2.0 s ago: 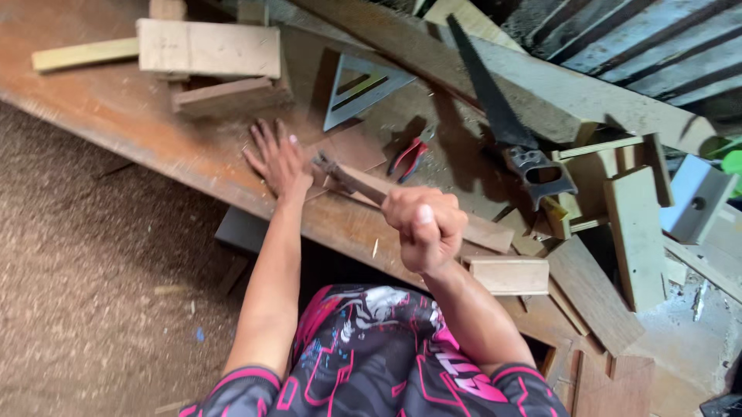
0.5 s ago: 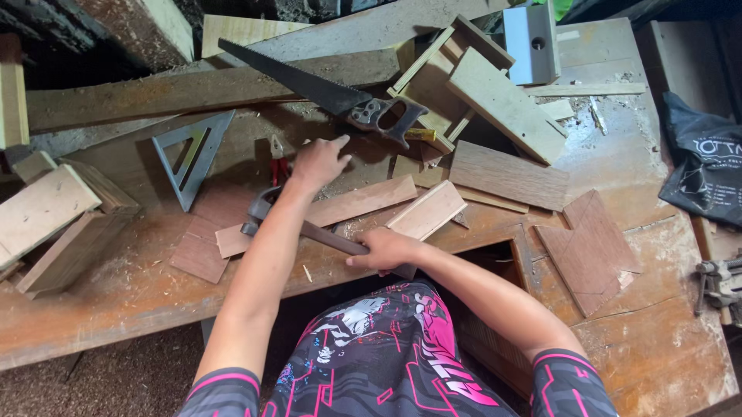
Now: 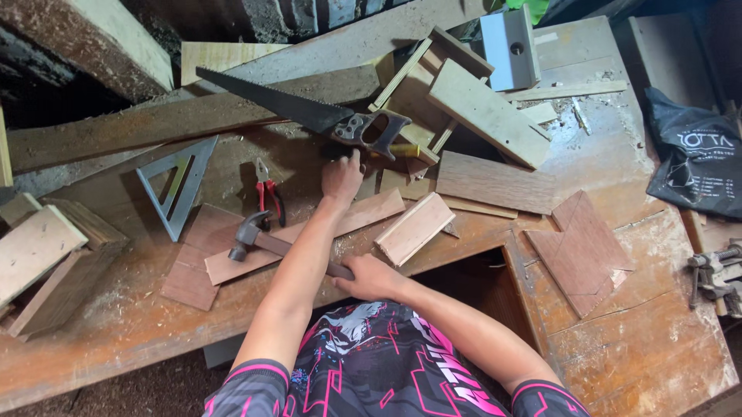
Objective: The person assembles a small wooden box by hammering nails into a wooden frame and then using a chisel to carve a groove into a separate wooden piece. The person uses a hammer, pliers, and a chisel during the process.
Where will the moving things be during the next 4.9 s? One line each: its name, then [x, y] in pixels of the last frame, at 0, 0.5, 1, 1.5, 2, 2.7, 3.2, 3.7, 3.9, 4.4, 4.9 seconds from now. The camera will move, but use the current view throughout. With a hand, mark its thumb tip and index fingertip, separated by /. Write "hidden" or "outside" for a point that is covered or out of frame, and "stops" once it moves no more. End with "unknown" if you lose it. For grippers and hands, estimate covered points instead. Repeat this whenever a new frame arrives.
claw hammer with brown handle: [299, 255] [310, 260] [290, 251] [291, 212] [283, 248] [252, 289] [253, 286] [247, 281] stops
yellow-handled chisel: [388, 149] [335, 134] [110, 256] [170, 292] [129, 367] [136, 394] [154, 396] [156, 394] [155, 390] stops
small reddish plywood piece with scored lines: [202, 257] [202, 257] [202, 257] [216, 263] [238, 303] [239, 300] [235, 296] [226, 294] [225, 294] [224, 296] [221, 299]
long flat wooden strip: [306, 237] [306, 237] [306, 237] [306, 196] [301, 214] stops
left hand: [362, 165]/[356, 155] [344, 163]/[340, 158] [141, 253]/[135, 275] [184, 285]/[168, 285] [161, 330]/[169, 333] [149, 343]/[167, 347] [162, 361]/[178, 357] [161, 361]/[177, 356] [159, 356]/[175, 347] [148, 357]/[168, 343] [140, 365]/[164, 345]
right hand: [334, 284]/[345, 274] [328, 285]/[337, 267] [304, 279]/[313, 279] [295, 246]/[296, 240] [294, 276]/[293, 266] [274, 312]/[258, 276] [274, 307]/[262, 280] [260, 303]/[249, 266] stops

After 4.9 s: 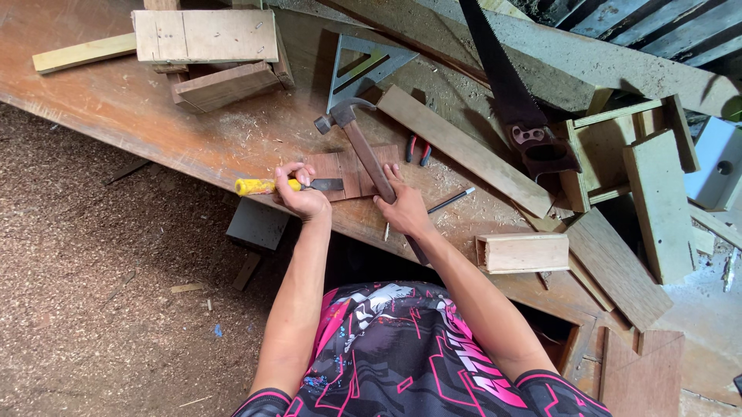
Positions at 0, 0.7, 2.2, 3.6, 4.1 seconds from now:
claw hammer with brown handle: [376, 175] [374, 174] [433, 152] [417, 170] [410, 191]
yellow-handled chisel: [289, 185] [293, 186] [324, 173] [311, 171] [284, 172]
small reddish plywood piece with scored lines: [350, 174] [351, 173] [345, 188] stops
left hand: [275, 171]/[298, 172] [287, 175]/[295, 159] [340, 154]/[330, 176] [322, 150]/[321, 173] [265, 148]/[275, 168]
right hand: [377, 199]/[383, 167] [378, 200]/[382, 173] [414, 161]/[424, 148] [396, 169]/[409, 169] [390, 187]/[405, 185]

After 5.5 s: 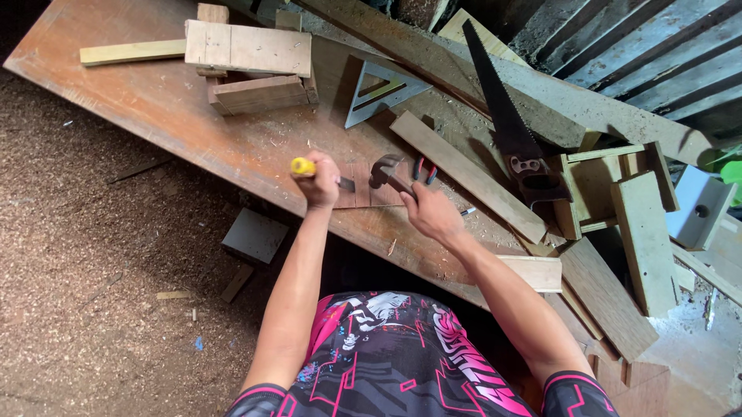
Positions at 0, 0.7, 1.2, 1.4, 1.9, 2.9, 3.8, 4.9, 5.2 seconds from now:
claw hammer with brown handle: [422, 199] [459, 180] [452, 178] [475, 151] [439, 178] [443, 212] [435, 181] [439, 170] [472, 121]
yellow-handled chisel: [320, 175] [360, 173] [353, 170] [349, 169] [335, 168] [294, 179] [331, 149] [349, 157] [349, 150]
left hand: [325, 160]/[329, 172] [378, 154]/[370, 166] [369, 151]/[368, 158] [367, 148]/[355, 168] [355, 147]/[348, 170] [268, 168]/[281, 173] [344, 126]/[342, 151] [371, 138]/[362, 148] [369, 133]/[354, 153]
right hand: [403, 193]/[414, 196] [409, 171]/[434, 169] [416, 173]/[435, 173] [451, 153]/[462, 156] [419, 177]/[435, 178] [415, 205]/[428, 206] [420, 175]/[431, 183] [407, 162]/[424, 159] [449, 122]/[457, 125]

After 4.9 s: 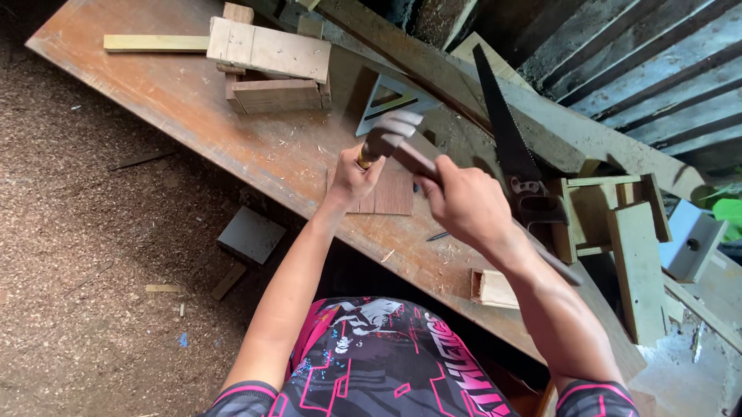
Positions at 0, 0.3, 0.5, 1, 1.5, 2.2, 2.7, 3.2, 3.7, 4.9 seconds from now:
claw hammer with brown handle: [452, 188] [493, 145] [441, 182] [459, 164] [436, 202] [433, 230] [434, 226] [493, 128] [496, 126] [446, 213]
yellow-handled chisel: [362, 167] [362, 160] [361, 160] [364, 161] [323, 162] [303, 176] [331, 158] [377, 148] [374, 147] [334, 159]
left hand: [385, 151]/[375, 159] [383, 146]/[366, 164] [383, 147]/[372, 161] [385, 148]/[367, 166] [327, 144]/[331, 157] [280, 160]/[288, 168] [343, 134]/[343, 155] [401, 141]/[381, 154] [396, 142]/[376, 154] [346, 138]/[341, 157]
right hand: [422, 177]/[438, 176] [472, 144]/[478, 148] [417, 177]/[428, 170] [441, 163]/[448, 151] [419, 200]/[431, 203] [416, 223]/[429, 227] [415, 216]/[429, 221] [471, 130]/[474, 142] [476, 130]/[486, 141] [431, 206]/[443, 211]

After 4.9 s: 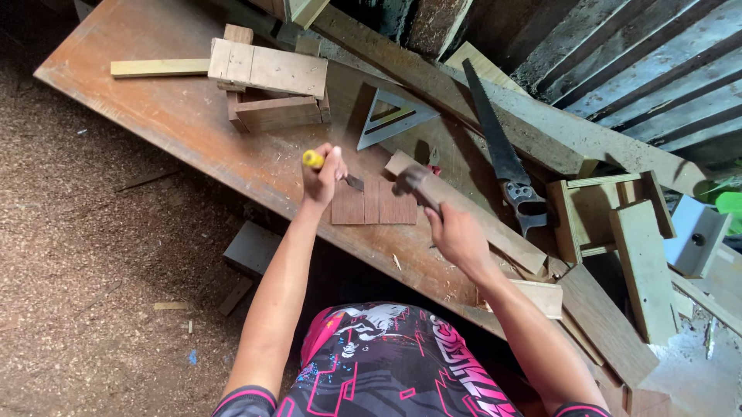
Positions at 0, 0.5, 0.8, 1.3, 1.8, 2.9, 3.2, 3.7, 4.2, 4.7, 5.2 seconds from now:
claw hammer with brown handle: [443, 217] [442, 224] [454, 230] [446, 213] [461, 215] [441, 220] [470, 232] [467, 224] [447, 216] [444, 213] [420, 226]
yellow-handled chisel: [330, 169] [357, 196] [367, 193] [367, 183] [368, 182] [366, 185] [368, 187] [369, 186] [371, 184] [373, 195] [372, 196]
left hand: [340, 148]/[337, 168] [381, 181]/[369, 194] [390, 186]/[380, 189] [391, 179]/[383, 184] [392, 178]/[379, 184] [389, 181]/[379, 188] [391, 181]/[376, 191] [392, 182]/[380, 191] [389, 186]/[393, 180] [394, 186]/[378, 193] [396, 188]/[381, 196]
right hand: [428, 210]/[441, 215] [430, 217]/[437, 222] [432, 219]/[436, 207] [420, 203]/[430, 195] [437, 198]/[444, 182] [427, 216]/[435, 209] [454, 217]/[460, 209] [445, 216]/[454, 206] [428, 216]/[442, 216] [433, 209]/[442, 216] [413, 224]/[424, 230]

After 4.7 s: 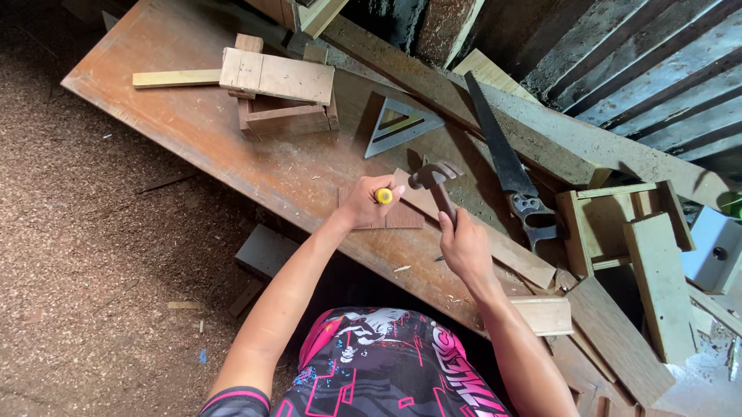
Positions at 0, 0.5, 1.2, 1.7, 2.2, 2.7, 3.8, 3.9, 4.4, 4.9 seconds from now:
claw hammer with brown handle: [452, 218] [429, 230] [428, 230] [428, 231] [428, 233] [438, 232] [446, 231] [460, 237] [464, 242] [444, 241]
yellow-handled chisel: [381, 198] [381, 200] [360, 215] [333, 216] [353, 215] [386, 202] [378, 188] stops
left hand: [403, 190]/[386, 196] [404, 191]/[390, 200] [370, 208]/[366, 206] [329, 214]/[330, 207] [360, 214]/[355, 197] [400, 188]/[391, 199] [395, 182]/[388, 185] [393, 180]/[384, 186] [395, 181]/[384, 190] [393, 185]/[391, 183]
right hand: [441, 214]/[451, 220] [421, 228]/[433, 234] [419, 231]/[432, 236] [419, 231]/[431, 234] [418, 232]/[430, 234] [428, 227]/[435, 231] [432, 228]/[441, 223] [443, 230]/[453, 223] [447, 236]/[457, 238] [430, 242]/[439, 237]

